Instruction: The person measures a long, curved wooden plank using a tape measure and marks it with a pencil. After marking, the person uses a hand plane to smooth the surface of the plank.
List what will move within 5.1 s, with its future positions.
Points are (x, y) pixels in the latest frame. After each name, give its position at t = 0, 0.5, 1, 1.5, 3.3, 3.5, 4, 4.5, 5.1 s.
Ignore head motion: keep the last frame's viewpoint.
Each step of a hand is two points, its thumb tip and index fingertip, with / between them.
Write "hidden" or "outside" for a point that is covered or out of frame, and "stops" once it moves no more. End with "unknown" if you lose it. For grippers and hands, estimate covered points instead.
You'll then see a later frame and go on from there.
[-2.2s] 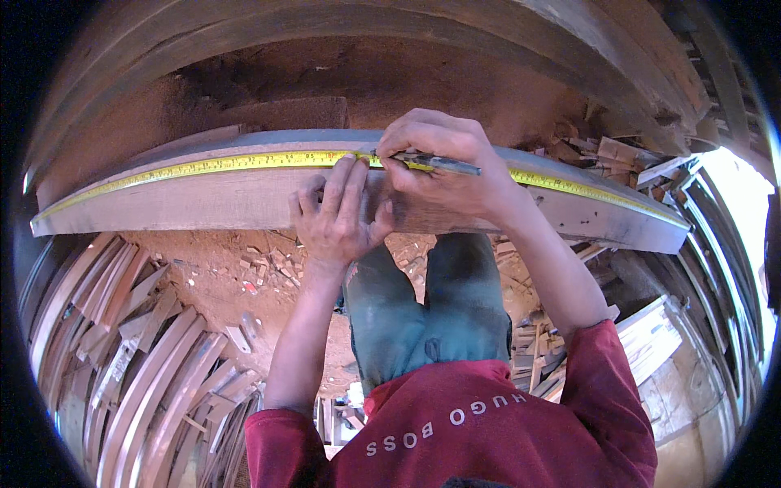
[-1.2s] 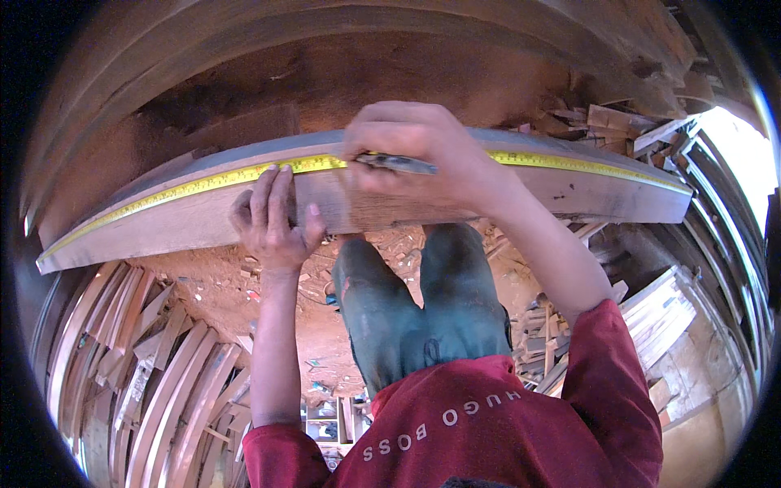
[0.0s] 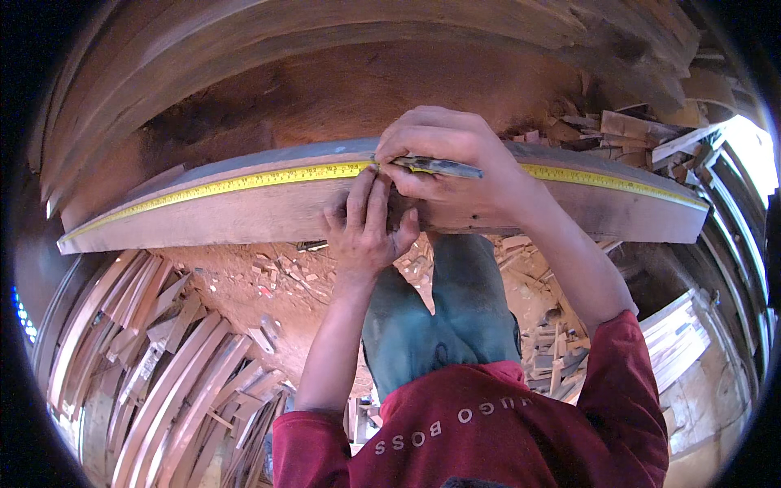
yellow tape measure with black case: (348, 170) (334, 169) (361, 167) (430, 165) (462, 164) (525, 170) (562, 176) (619, 185) (596, 181)
dark marking pencil: (433, 166) (404, 168) (469, 176) (625, 198) (542, 168) (629, 191) (614, 192) (687, 206) (637, 188)
left hand: (410, 206)/(381, 175) (412, 203)/(379, 175) (407, 203)/(385, 166) (402, 204)/(381, 168) (501, 206)/(493, 171) (497, 206)/(493, 169) (493, 206)/(483, 170) (528, 224)/(513, 185) (586, 217)/(579, 186)
right hand: (394, 175)/(389, 157) (377, 182)/(372, 162) (433, 178)/(430, 162) (592, 188)/(594, 178) (521, 179)/(518, 163) (605, 193)/(605, 181) (595, 195)/(595, 179) (665, 196)/(669, 188) (626, 199)/(619, 177)

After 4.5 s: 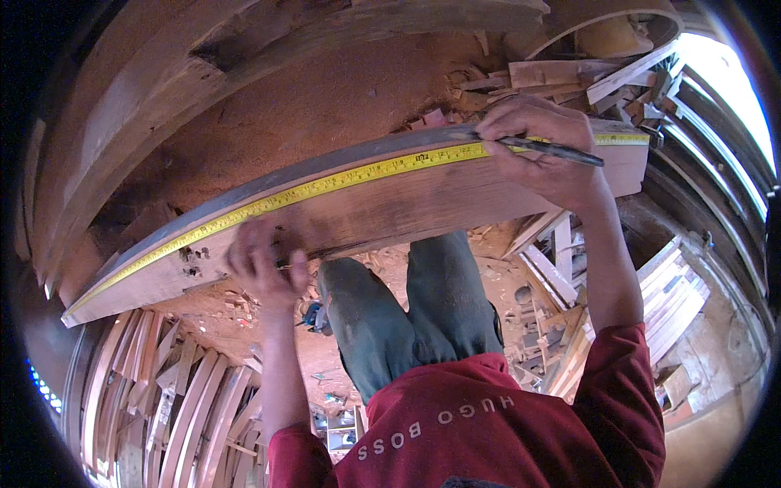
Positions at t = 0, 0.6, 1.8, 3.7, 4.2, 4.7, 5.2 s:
yellow tape measure with black case: (372, 171) (323, 184) (350, 175) (463, 151) (529, 143) (530, 144) (543, 143)
dark marking pencil: (547, 149) (397, 164) (439, 168) (618, 149) (624, 145) (609, 144) (657, 151)
left hand: (299, 248)/(267, 217) (389, 215)/(357, 185) (385, 213)/(355, 177) (475, 199)/(454, 156) (561, 206)/(557, 157) (560, 199)/(552, 156) (560, 199)/(554, 151)
right hand: (492, 148)/(493, 133) (367, 190)/(352, 165) (407, 180)/(399, 161) (583, 155)/(581, 139) (594, 149)/(595, 136) (587, 147)/(584, 136) (628, 149)/(629, 137)

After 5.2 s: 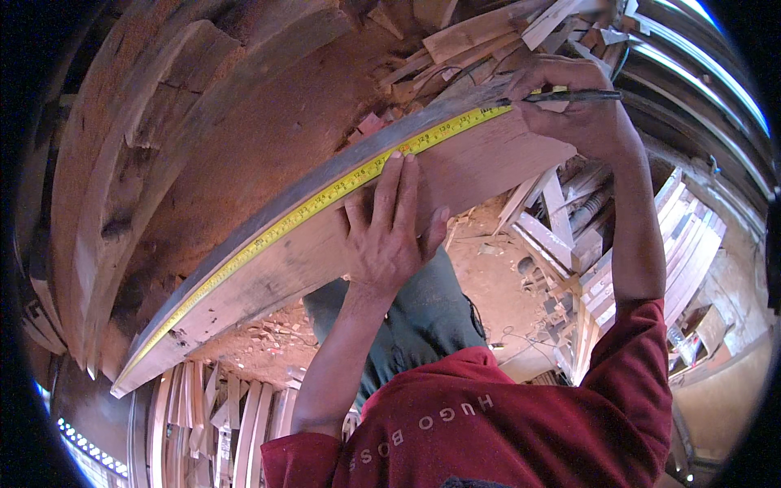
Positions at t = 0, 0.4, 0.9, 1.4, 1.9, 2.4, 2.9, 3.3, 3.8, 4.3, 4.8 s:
yellow tape measure with black case: (348, 183) (353, 178) (357, 176) (353, 178) (361, 173) (366, 171) (369, 169) (334, 188) (285, 216) (261, 203) (261, 330)
dark marking pencil: (565, 96) (517, 108) (514, 107) (576, 96) (604, 85) (626, 79) (634, 77) (630, 81) (569, 61) (617, 143) (642, 215)
left hand: (441, 210)/(409, 160) (439, 210)/(407, 160) (438, 209)/(406, 160) (439, 207)/(406, 158) (436, 209)/(406, 160) (434, 208)/(405, 160) (434, 208)/(404, 159) (442, 207)/(413, 158) (380, 256)/(347, 223) (312, 321)/(286, 310) (231, 353)/(234, 328)
right hand: (514, 113)/(513, 95) (476, 136)/(470, 112) (468, 134)/(462, 113) (531, 110)/(529, 92) (559, 90)/(560, 77) (583, 84)/(583, 73) (595, 75)/(595, 62) (618, 61)/(613, 40) (554, 78)/(555, 39) (593, 78)/(579, 48) (620, 259)/(629, 226)

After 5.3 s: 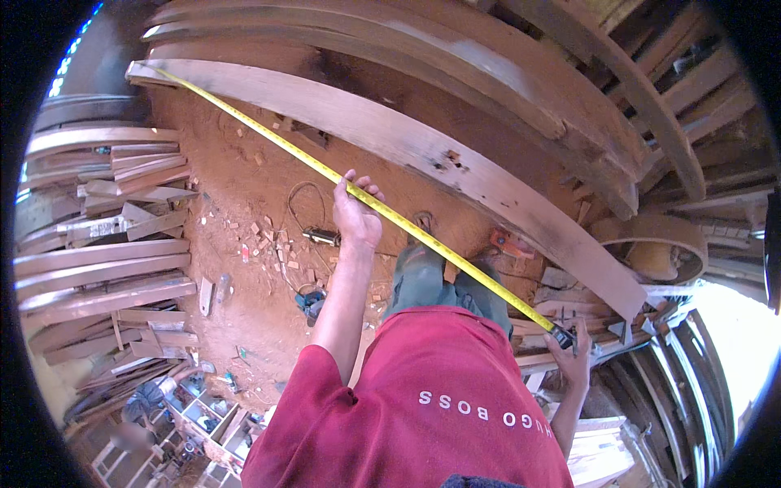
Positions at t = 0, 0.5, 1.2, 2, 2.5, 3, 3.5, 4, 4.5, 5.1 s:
yellow tape measure with black case: (372, 204) (297, 190) (250, 157) (168, 123) (159, 97) (154, 83) (143, 96) (137, 95) (125, 98) (149, 89)
dark marking pencil: (575, 335) (513, 303) (424, 214) (218, 133) (197, 97) (208, 64) (203, 69) (145, 76) (147, 41) (158, 63)
left hand: (338, 180)/(350, 173) (278, 170)/(283, 160) (247, 147)/(253, 139) (160, 118)/(168, 112) (156, 96)/(163, 93) (133, 87)/(137, 83) (114, 103)/(115, 101) (132, 102)/(134, 97) (116, 121)/(118, 116) (129, 86)/(133, 83)
right hand: (547, 340)/(567, 330) (486, 307)/(504, 302) (403, 239)/(425, 229) (201, 151)/(221, 138) (183, 110)/(198, 100) (198, 77)/(209, 72) (197, 79)/(206, 75) (140, 85)/(147, 78) (144, 53)/(150, 43) (160, 65)/(179, 55)

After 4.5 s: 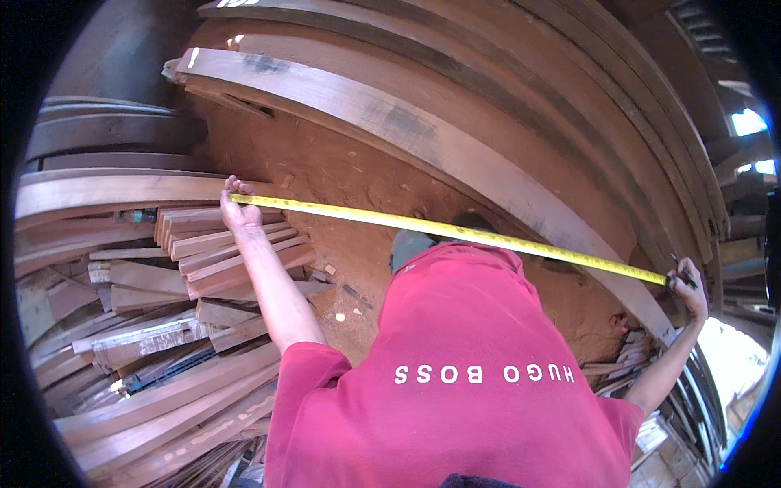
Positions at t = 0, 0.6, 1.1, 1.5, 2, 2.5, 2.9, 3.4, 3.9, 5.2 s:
yellow tape measure with black case: (458, 232) (498, 224) (573, 203) (591, 266) (528, 213) (518, 146) (495, 197) (566, 319) (583, 319) (551, 272)
dark marking pencil: (683, 273) (650, 283) (624, 290) (605, 294) (557, 374) (503, 342) (475, 353) (568, 344) (593, 330) hidden
left hand: (222, 191)/(228, 178) (303, 125)/(314, 122) (541, 183)/(533, 188) (597, 257)/(581, 262) (557, 208)/(552, 224) (540, 131)/(543, 148) (525, 196)/(519, 203) (572, 341)/(580, 322) (573, 281)/(569, 266) (584, 231)/(582, 227)
right hand: (674, 284)/(681, 275) (629, 264)/(627, 248) (596, 232)/(593, 232) (601, 278)/(601, 285) (575, 356)/(555, 358) (512, 331)/(495, 340) (474, 347)/(465, 354) (575, 337)/(561, 331) (594, 323)/(588, 311) (537, 303)/(541, 300)

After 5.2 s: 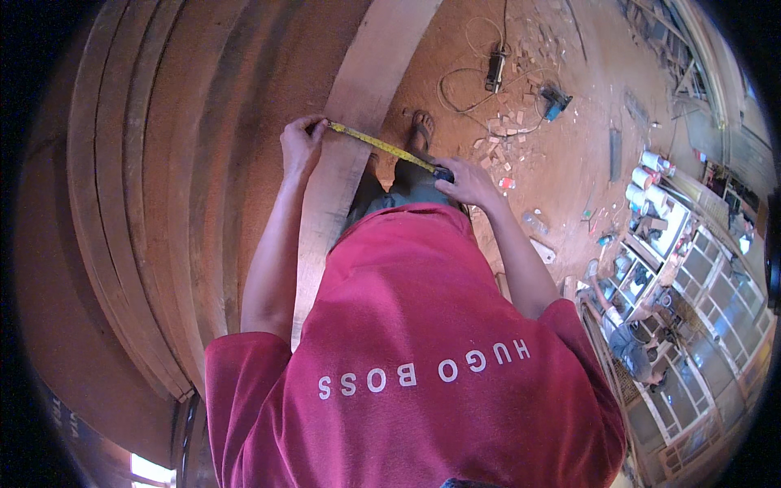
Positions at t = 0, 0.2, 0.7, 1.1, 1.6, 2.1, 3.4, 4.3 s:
yellow tape measure with black case: (397, 151) (397, 150) (398, 150) (395, 147) (381, 148) (172, 141) (161, 132) (161, 132)
long wooden plank: (354, 116) (354, 116) (354, 116) (354, 116) (354, 116) (354, 116) (368, 81) (356, 109)
left hand: (325, 121)/(321, 118) (323, 120)/(318, 117) (323, 120)/(318, 118) (325, 119)/(322, 116) (273, 161)/(274, 158) (260, 248)/(266, 243) (296, 222)/(294, 224) (293, 218)/(291, 217)
right hand: (438, 184)/(436, 162) (438, 182)/(436, 159) (435, 181)/(435, 158) (435, 179)/(435, 156) (379, 160)/(379, 127) (173, 159)/(168, 128) (328, 96)/(335, 82) (327, 101)/(332, 85)

